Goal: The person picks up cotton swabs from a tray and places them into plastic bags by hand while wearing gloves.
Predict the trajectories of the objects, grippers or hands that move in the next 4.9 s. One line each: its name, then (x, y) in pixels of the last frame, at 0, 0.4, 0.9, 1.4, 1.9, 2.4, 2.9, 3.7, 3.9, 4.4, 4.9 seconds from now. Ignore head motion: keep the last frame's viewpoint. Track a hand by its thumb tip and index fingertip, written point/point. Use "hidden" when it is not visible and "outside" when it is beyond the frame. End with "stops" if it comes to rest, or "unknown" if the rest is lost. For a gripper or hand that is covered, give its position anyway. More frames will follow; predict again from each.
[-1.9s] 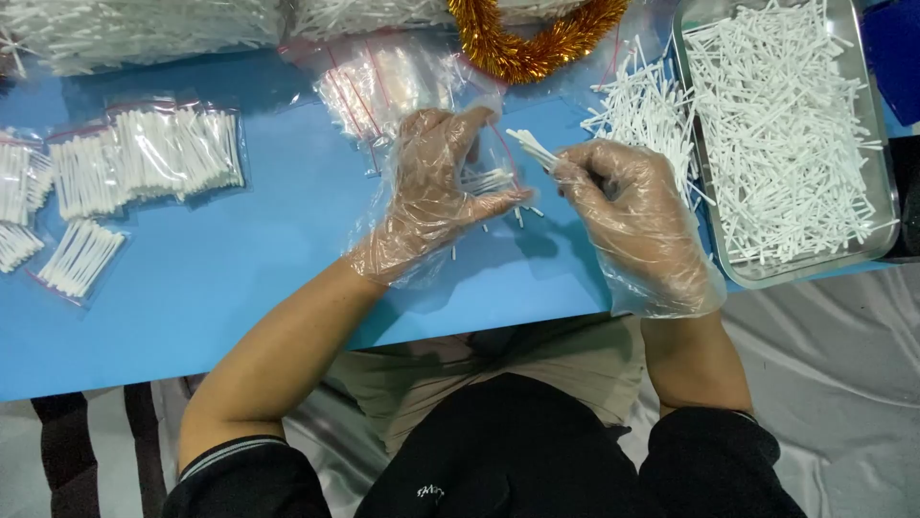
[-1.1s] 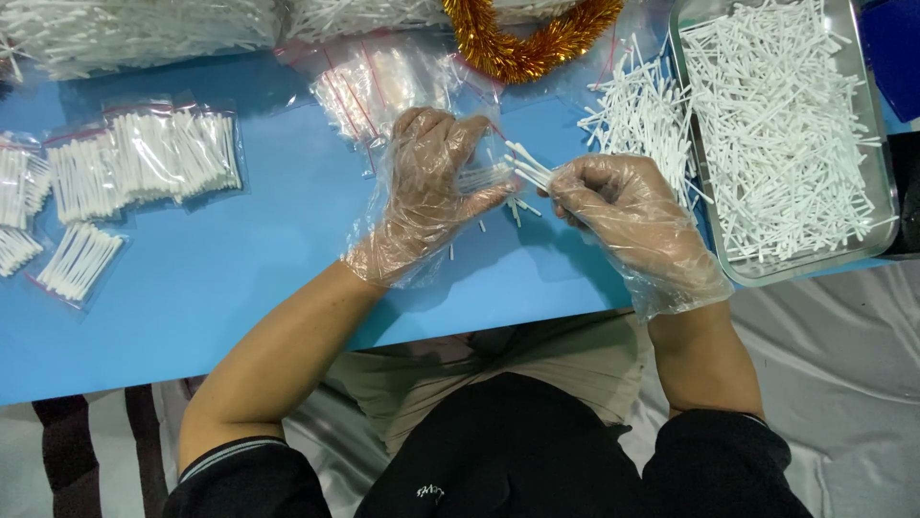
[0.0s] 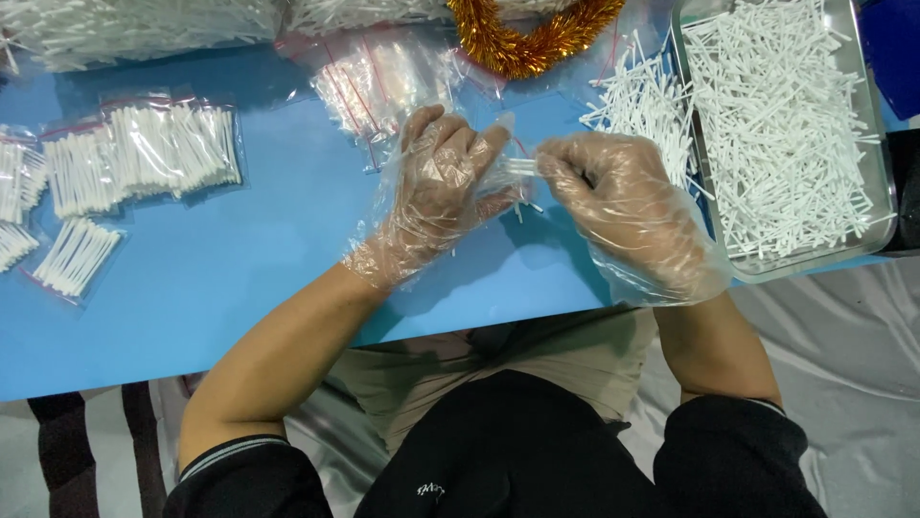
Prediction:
small clear zip bag: (486, 163) (477, 158) (468, 146) (463, 141) (462, 142) (464, 143) (464, 143) (481, 159) (480, 163) stops
bunch of white cotton swabs: (523, 167) (494, 158) hidden hidden hidden hidden hidden hidden hidden hidden hidden
bunch of white cotton swabs: (523, 206) (523, 206) (523, 206) (510, 183) (514, 183) (517, 184) (516, 176) (529, 150) (525, 154) (524, 170) (516, 179)
left hand: (530, 174)/(502, 142) (525, 169)/(493, 128) (515, 149)/(476, 107) (500, 134)/(470, 102) (508, 142)/(473, 104) (499, 142)/(461, 93) (500, 173)/(466, 99) (537, 203)/(493, 107) (531, 195)/(497, 109) (536, 196)/(497, 116) (528, 186)/(503, 115)
right hand: (543, 152)/(536, 173) (537, 138)/(540, 105) (550, 161)/(552, 147) (515, 184)/(520, 186) (524, 198)/(536, 195) (528, 198)/(534, 186) (539, 177)/(538, 185) (543, 168)/(547, 178) (543, 171)/(543, 185) (539, 177)/(538, 203) (525, 172)/(536, 218)

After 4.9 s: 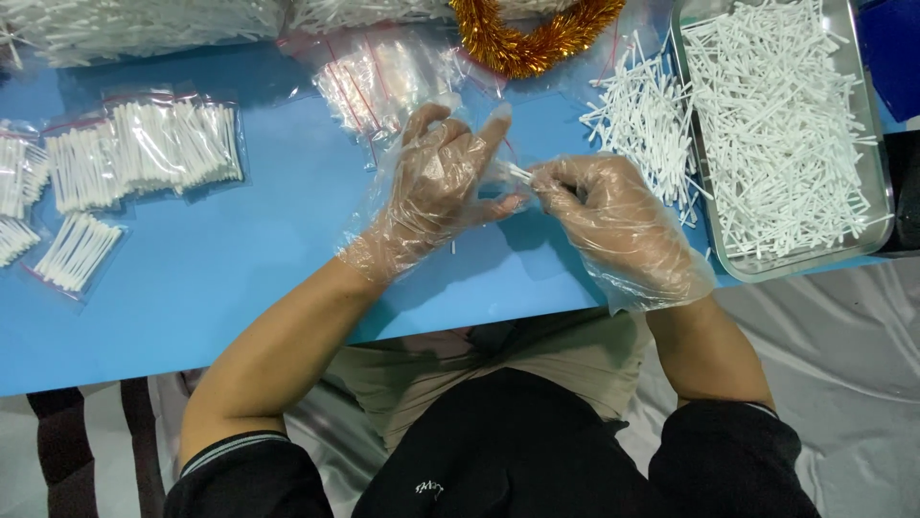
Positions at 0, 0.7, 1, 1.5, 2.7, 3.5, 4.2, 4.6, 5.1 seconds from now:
small clear zip bag: (482, 165) (478, 163) (485, 159) (486, 166) (465, 138) (458, 129) (459, 131) (474, 152) (467, 148)
bunch of white cotton swabs: (517, 174) (503, 162) hidden hidden hidden hidden hidden hidden hidden
white cotton swab: (483, 212) (483, 212) (483, 212) (483, 212) (483, 212) (490, 211) (500, 188) (530, 149) (487, 141)
left hand: (530, 182)/(505, 112) (515, 172)/(484, 117) (518, 176)/(488, 118) (514, 178)/(498, 123) (498, 131)/(470, 82) (499, 126)/(462, 74) (499, 133)/(469, 79) (512, 154)/(489, 102) (499, 138)/(479, 80)
right hand: (526, 168)/(537, 214) (536, 140)/(530, 110) (525, 155)/(514, 136) (538, 144)/(543, 128) (471, 212)/(487, 179) (447, 223)/(497, 177) (535, 194)/(524, 197) (552, 155)/(554, 158) (502, 110)/(487, 96)

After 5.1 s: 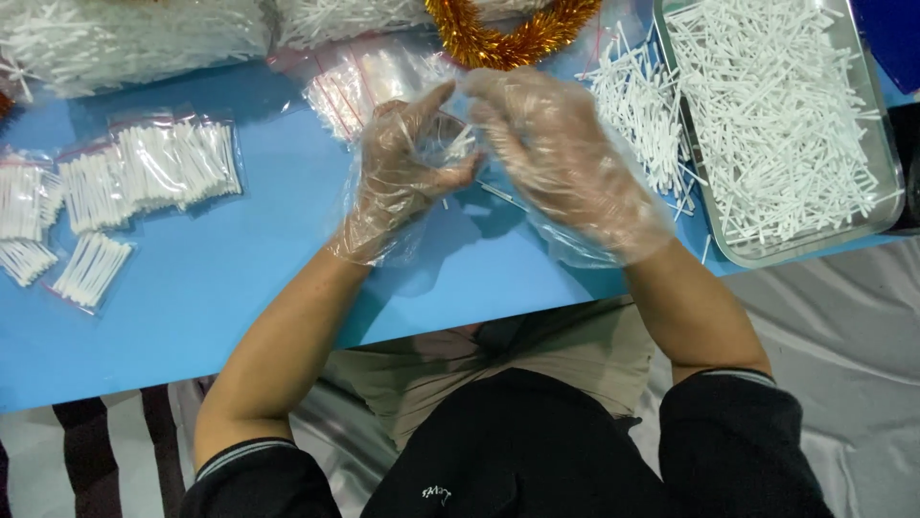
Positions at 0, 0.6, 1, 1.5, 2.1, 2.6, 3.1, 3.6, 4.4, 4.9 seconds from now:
small clear zip bag: (447, 144) (446, 137) (434, 123) (420, 110) (446, 133) (452, 133) (467, 149) (467, 152) (461, 128) (458, 128)
pair of white cotton swabs: (500, 194) (500, 194) (486, 173) (453, 172) (478, 136) (507, 94) (481, 115) hidden hidden hidden
left hand: (478, 132)/(452, 76) (478, 133)/(446, 77) (467, 116)/(428, 61) (457, 101)/(413, 46) (438, 132)/(446, 116) (439, 117)/(441, 115) (448, 123)/(460, 119) (462, 125)/(471, 125) (444, 99)/(453, 105) (439, 97)/(447, 105)
right hand: (471, 103)/(458, 91) (493, 129)/(480, 96) (506, 184)/(502, 188) (488, 165)/(482, 157) (491, 154)/(481, 159) (527, 102)/(529, 115) (490, 103)/(492, 114) (480, 114)/(475, 75) (508, 142)/(505, 154) (495, 163)/(498, 165)

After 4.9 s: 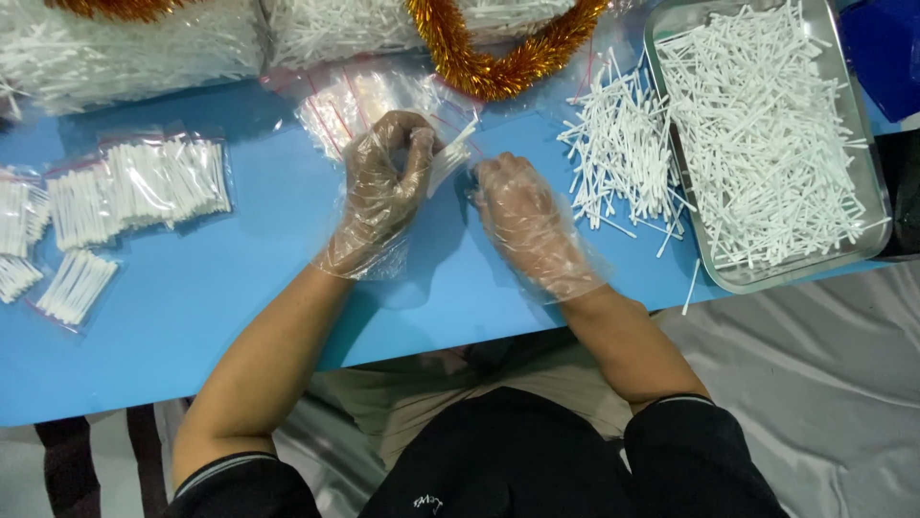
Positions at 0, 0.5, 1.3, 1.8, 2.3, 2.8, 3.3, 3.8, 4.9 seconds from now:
small clear zip bag: (446, 158) (446, 164) (451, 181) (450, 182) (447, 175) (453, 152) (444, 148) (440, 151) (448, 143)
white cotton swab: hidden (494, 196) (508, 144) (473, 151) hidden hidden hidden hidden hidden
left hand: (427, 129)/(435, 136) (430, 129)/(437, 138) (441, 152)/(447, 157) (432, 144)/(443, 152) (429, 139)/(442, 142) (469, 153)/(455, 127) (470, 153)/(463, 131) (485, 170)/(469, 162) (479, 161)/(463, 167)
right hand: (485, 189)/(488, 191) (526, 197)/(525, 211) (547, 135)/(525, 135) (494, 131)/(496, 102) (466, 170)/(465, 150) (432, 141)/(452, 133) (462, 139)/(472, 145) (452, 139)/(465, 148) (452, 139)/(464, 99)

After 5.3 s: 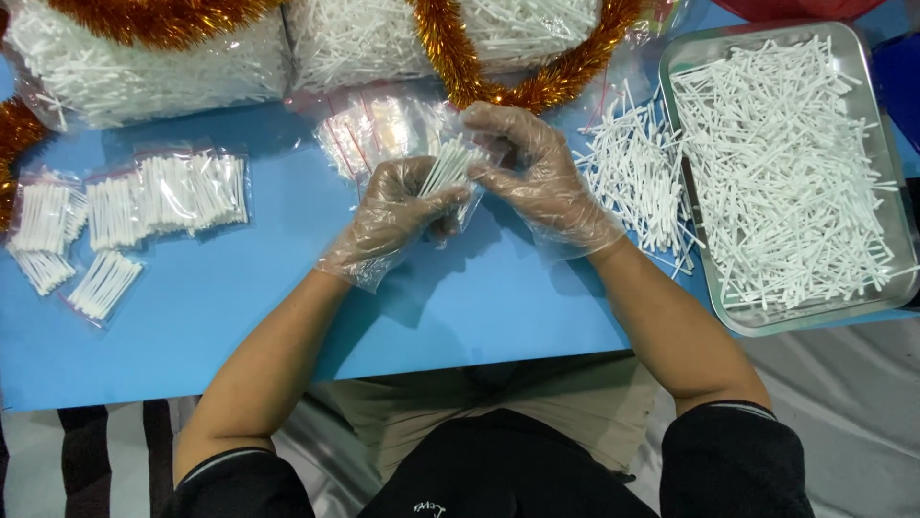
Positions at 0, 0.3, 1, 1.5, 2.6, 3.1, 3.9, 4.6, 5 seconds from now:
small clear zip bag: (453, 178) (454, 182) (447, 176) (455, 189) (440, 169) (446, 155) (452, 183) stops
left hand: (480, 192)/(465, 198) (481, 193)/(466, 191) (472, 186)/(464, 186) (475, 191)/(470, 193) (459, 162)/(456, 173) (465, 173)/(463, 168) (466, 196)/(466, 197) (463, 191)/(462, 191) (458, 184)/(466, 186)
right hand: (452, 165)/(457, 120) (459, 172)/(459, 137) (485, 153)/(466, 144) (462, 166)/(453, 155) (462, 167)/(479, 138) (459, 174)/(469, 185) (473, 177)/(471, 164) (479, 178)/(472, 172) (478, 176)/(480, 175)

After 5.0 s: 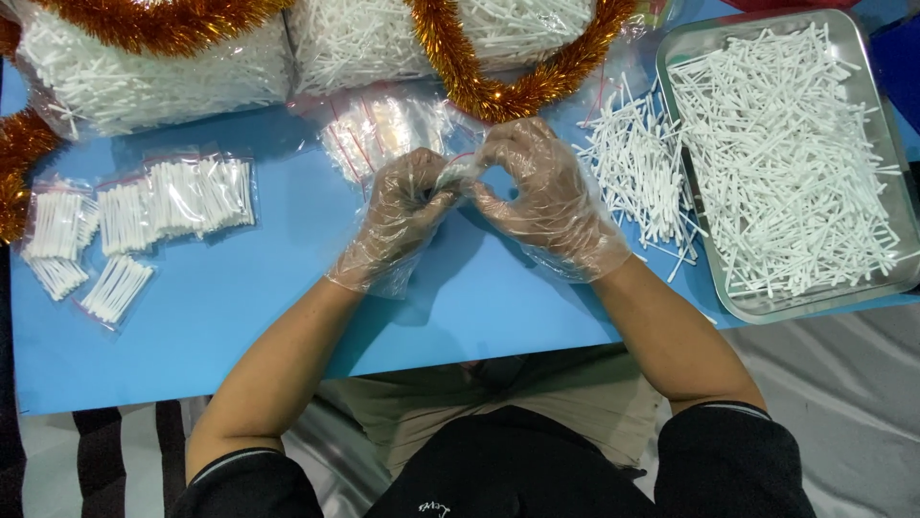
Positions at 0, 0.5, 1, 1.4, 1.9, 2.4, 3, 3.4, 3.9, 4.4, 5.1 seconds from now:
small clear zip bag: (456, 176) (465, 203) (457, 198) (450, 171) (451, 155) (440, 157) (135, 206) (193, 199) stops
left hand: (458, 177)/(466, 179) (483, 206)/(467, 216) (476, 197)/(466, 205) (475, 172)/(471, 179) (467, 173)/(462, 162) (427, 176)/(417, 138) (115, 211)/(79, 196) (210, 222)/(165, 201) (565, 270)/(549, 228) (589, 213)/(594, 189) (584, 198)/(580, 191)
right hand: (477, 168)/(480, 167) (462, 193)/(454, 170) (468, 181)/(459, 154) (457, 187)/(471, 193) (467, 166)/(479, 177) (450, 177)/(459, 187) (348, 257)/(348, 248) (467, 244)/(482, 238) (681, 284)/(700, 254) (658, 259)/(672, 225) (639, 210)/(640, 207)

